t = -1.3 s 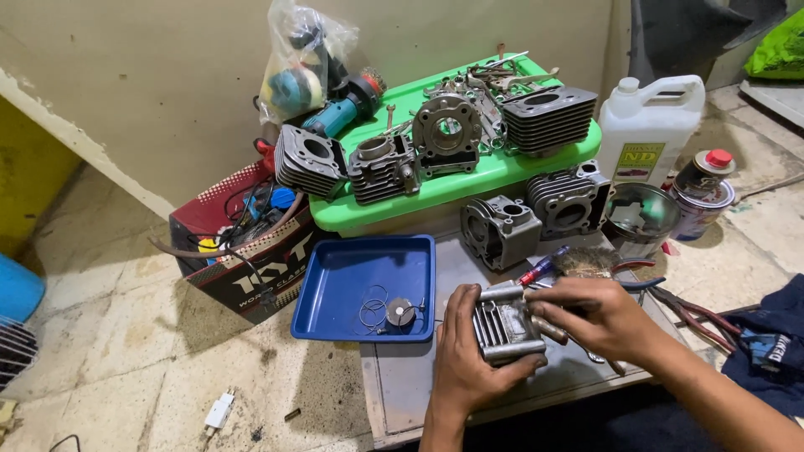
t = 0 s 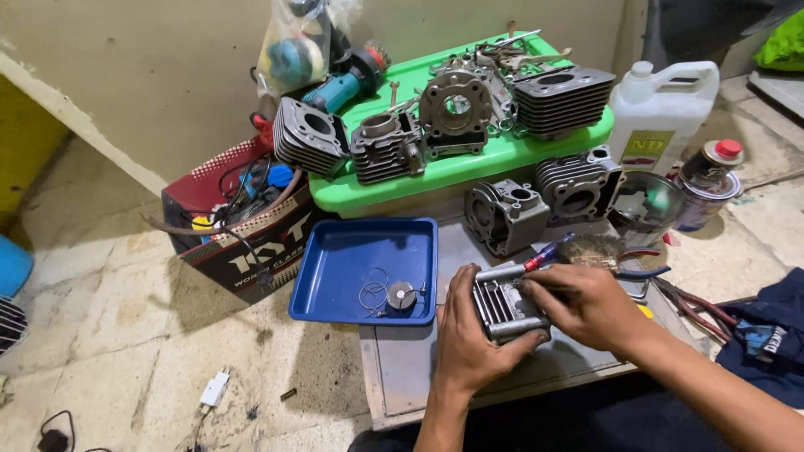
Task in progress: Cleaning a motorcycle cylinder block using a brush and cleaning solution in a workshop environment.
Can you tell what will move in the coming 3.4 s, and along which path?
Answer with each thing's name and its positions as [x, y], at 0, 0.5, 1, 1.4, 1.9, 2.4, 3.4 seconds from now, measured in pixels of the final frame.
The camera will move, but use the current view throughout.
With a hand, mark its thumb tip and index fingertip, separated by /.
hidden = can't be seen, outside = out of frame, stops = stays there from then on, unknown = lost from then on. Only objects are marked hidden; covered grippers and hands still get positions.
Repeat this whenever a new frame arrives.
thin metal scraping tool: [543, 290] [548, 290] [531, 291] [526, 280] [522, 272] [550, 293] [547, 295]
right hand: [528, 292]/[523, 283] [524, 296]/[520, 284] [501, 292]/[498, 280] [495, 284]/[496, 273] [496, 281]/[496, 271] [521, 304]/[515, 285] [532, 304]/[530, 292]

